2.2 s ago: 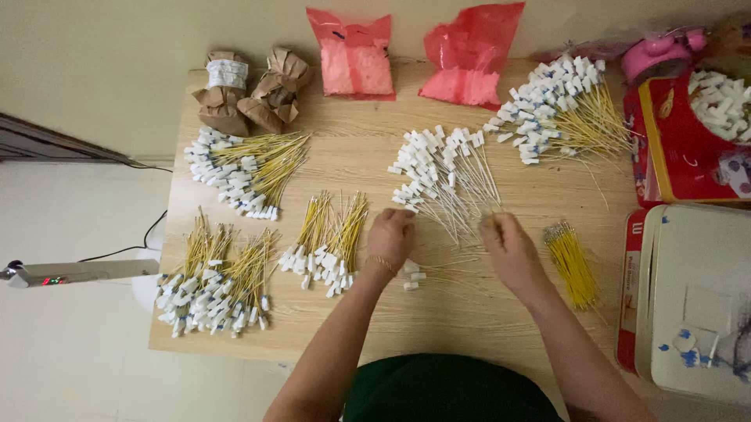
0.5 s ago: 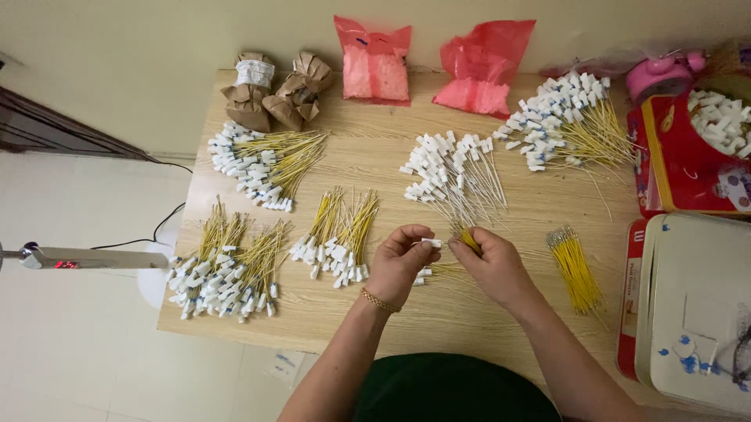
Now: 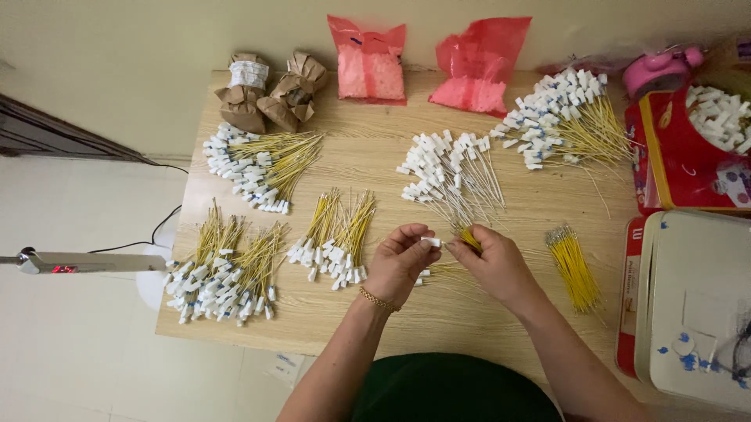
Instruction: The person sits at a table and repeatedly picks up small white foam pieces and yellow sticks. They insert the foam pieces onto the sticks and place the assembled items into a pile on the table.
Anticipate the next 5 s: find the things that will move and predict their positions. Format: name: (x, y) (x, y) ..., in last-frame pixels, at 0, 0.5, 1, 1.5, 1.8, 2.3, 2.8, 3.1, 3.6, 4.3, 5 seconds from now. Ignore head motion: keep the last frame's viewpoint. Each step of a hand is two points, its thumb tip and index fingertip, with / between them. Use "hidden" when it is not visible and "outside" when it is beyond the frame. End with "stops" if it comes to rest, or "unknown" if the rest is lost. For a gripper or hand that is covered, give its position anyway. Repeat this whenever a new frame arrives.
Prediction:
bunch of yellow wires: (468, 237) (463, 238) (464, 241) (491, 227) (487, 220) (453, 237) (453, 246) (457, 242) stops
white connector with wire: (432, 241) (437, 245) (421, 252) (414, 249) (414, 249) hidden hidden hidden hidden hidden hidden
white connector with wire: hidden hidden hidden (412, 191) (424, 196) (431, 239) (426, 252) (429, 249) (432, 248) (432, 249) (439, 246)
left hand: (427, 242)/(423, 228) (432, 246)/(427, 234) (424, 258)/(422, 248) (413, 204)/(412, 191) (422, 206)/(420, 196) (424, 238)/(426, 230) (424, 247)/(427, 245) (426, 247)/(429, 243) (430, 252)/(429, 239) stops
right hand: (453, 248)/(458, 254) (451, 248)/(455, 251) (457, 246)/(456, 251) (480, 236)/(483, 241) (476, 223)/(475, 233) (446, 247)/(445, 247) (445, 259)/(446, 256) (445, 256)/(446, 254) (449, 255)/(455, 248) (453, 251)/(455, 247) (452, 250)/(456, 252)

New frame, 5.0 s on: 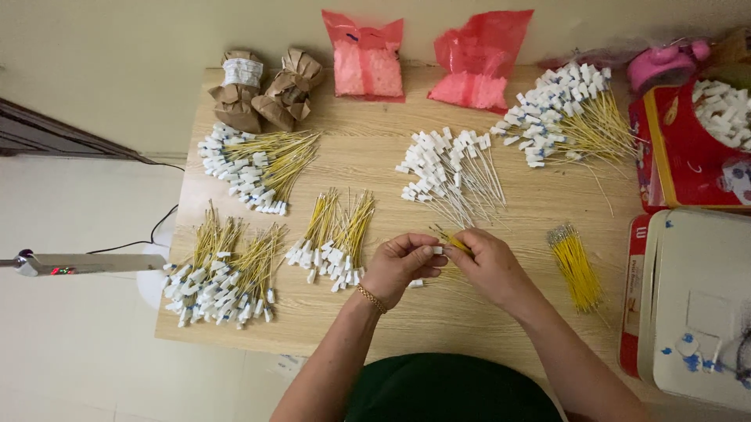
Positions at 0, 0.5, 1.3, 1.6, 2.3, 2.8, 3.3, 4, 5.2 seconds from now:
bunch of yellow wires: (456, 244) (477, 230) (516, 218) (513, 216) (471, 238) (470, 242) (458, 242) (452, 246) (446, 272)
white connector with wire: hidden hidden hidden (440, 189) (436, 233) (439, 241) (439, 236) (439, 242) (421, 262)
left hand: (429, 249)/(433, 241) (435, 254)/(435, 247) (441, 186)/(444, 185) (448, 197)/(448, 186) (434, 238)/(436, 234) (433, 246)/(430, 235) (435, 244)/(433, 235) (436, 246)/(436, 242) (404, 258)/(412, 255)
right hand: (451, 252)/(455, 254) (475, 243)/(471, 245) (503, 225)/(505, 227) (497, 223)/(498, 219) (454, 248)/(455, 243) (453, 253)/(458, 253) (453, 251)/(450, 252) (451, 257)/(449, 258) (431, 281)/(430, 285)

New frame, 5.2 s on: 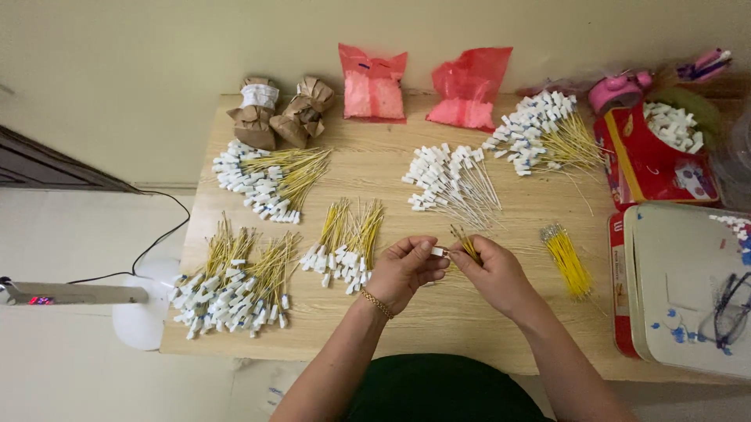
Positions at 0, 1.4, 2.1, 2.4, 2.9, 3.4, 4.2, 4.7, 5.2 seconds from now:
bunch of yellow wires: (468, 247) (511, 218) (497, 217) (474, 218) (480, 239) (491, 240) (466, 242) (464, 238) (482, 238)
white connector with wire: (438, 251) (420, 258) (420, 258) hidden hidden hidden hidden hidden hidden
white connector with wire: hidden hidden (426, 177) (451, 218) (454, 236) (452, 240) (449, 248) (432, 245) (432, 245)
left hand: (426, 243)/(432, 241) (422, 188)/(427, 184) (426, 185)/(430, 179) (446, 222)/(449, 219) (449, 239)/(450, 235) (439, 229)/(445, 233) (445, 239)/(443, 246) (416, 223)/(413, 215) (420, 214)/(416, 207)
right hand: (456, 257)/(455, 262) (501, 222)/(502, 220) (487, 226)/(485, 225) (462, 227)/(460, 226) (463, 247)/(462, 243) (471, 248)/(471, 246) (463, 249)/(467, 254) (466, 242)/(457, 241) (472, 245)/(471, 243)

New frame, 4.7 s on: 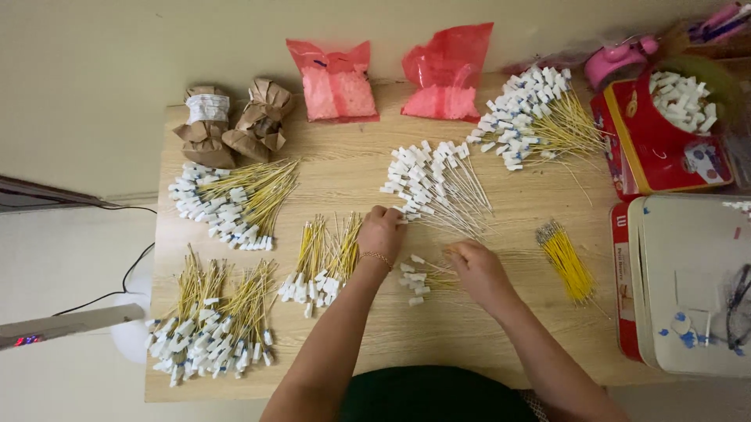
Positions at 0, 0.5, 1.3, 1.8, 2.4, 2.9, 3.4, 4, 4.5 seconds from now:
bunch of yellow wires: (452, 252) (471, 253) (465, 258) (462, 268) (467, 267) (465, 268) (461, 260) (450, 259) (450, 252)
white connector with wire: (401, 220) (403, 215) (436, 261) (426, 271) (422, 266) (427, 270) (428, 267) (429, 266) (429, 257)
left hand: (401, 227)/(398, 218) (405, 218)/(401, 209) (435, 257)/(433, 247) (421, 256)/(424, 248) (415, 252)/(419, 243) (419, 251)/(423, 257) (422, 251)/(420, 258) (425, 256)/(422, 260) (421, 246)/(421, 251)
right hand: (454, 256)/(444, 255) (460, 261)/(459, 258) (451, 264)/(448, 261) (441, 273)/(440, 270) (447, 276)/(449, 271) (451, 277)/(454, 272) (450, 272)/(451, 273) (446, 269)/(453, 269) (446, 260)/(450, 261)

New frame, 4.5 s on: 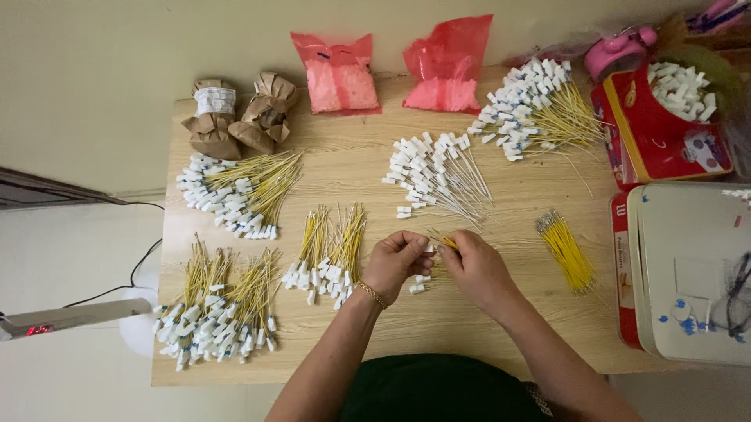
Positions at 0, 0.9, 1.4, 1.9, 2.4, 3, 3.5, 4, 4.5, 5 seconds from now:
bunch of yellow wires: (449, 243) (453, 246) (452, 248) (490, 221) (481, 231) (461, 244) (465, 248) (466, 248) (462, 245) (445, 252)
white connector with wire: (404, 210) (404, 210) (404, 210) (404, 210) (404, 210) (430, 243) (432, 250) (428, 249) (432, 251) (430, 257)
left hand: (422, 238)/(422, 243) (428, 240)/(426, 246) (428, 244)/(427, 250) (420, 242)/(412, 242) (407, 221)/(406, 215) (430, 248)/(427, 239) (430, 249)/(430, 244) (421, 243)/(425, 238) (422, 246)/(427, 242) (423, 253)/(425, 249)
right hand: (446, 251)/(450, 252) (441, 254)/(444, 256) (444, 257)/(450, 262) (480, 228)/(477, 231) (467, 243)/(464, 240) (445, 255)/(444, 254) (447, 258)/(445, 255) (455, 260)/(455, 255) (453, 258)/(451, 257) (440, 264)/(441, 264)

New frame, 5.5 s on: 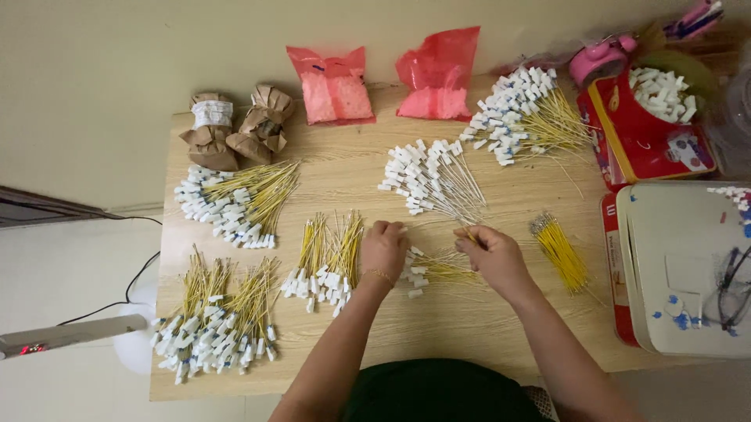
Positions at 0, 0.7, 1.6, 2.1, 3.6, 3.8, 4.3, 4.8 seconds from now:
bunch of yellow wires: (472, 237) (468, 244) (464, 245) (458, 239) (490, 223) (485, 230) (485, 230) (470, 238)
white connector with wire: (402, 230) (416, 241) (425, 243) (431, 244) (420, 251) stops
left hand: (403, 238)/(401, 228) (421, 247)/(417, 231) (419, 247)/(420, 234) (427, 246)/(427, 236) (416, 234)/(417, 230) (422, 217)/(419, 206) (416, 211)/(412, 202) (416, 212)/(417, 206)
right hand: (461, 246)/(457, 235) (447, 250)/(445, 242) (450, 254)/(449, 251) (449, 245)/(449, 249) (488, 230)/(482, 218) (480, 242)/(482, 236) (473, 239)/(470, 236) (469, 248)/(466, 238)

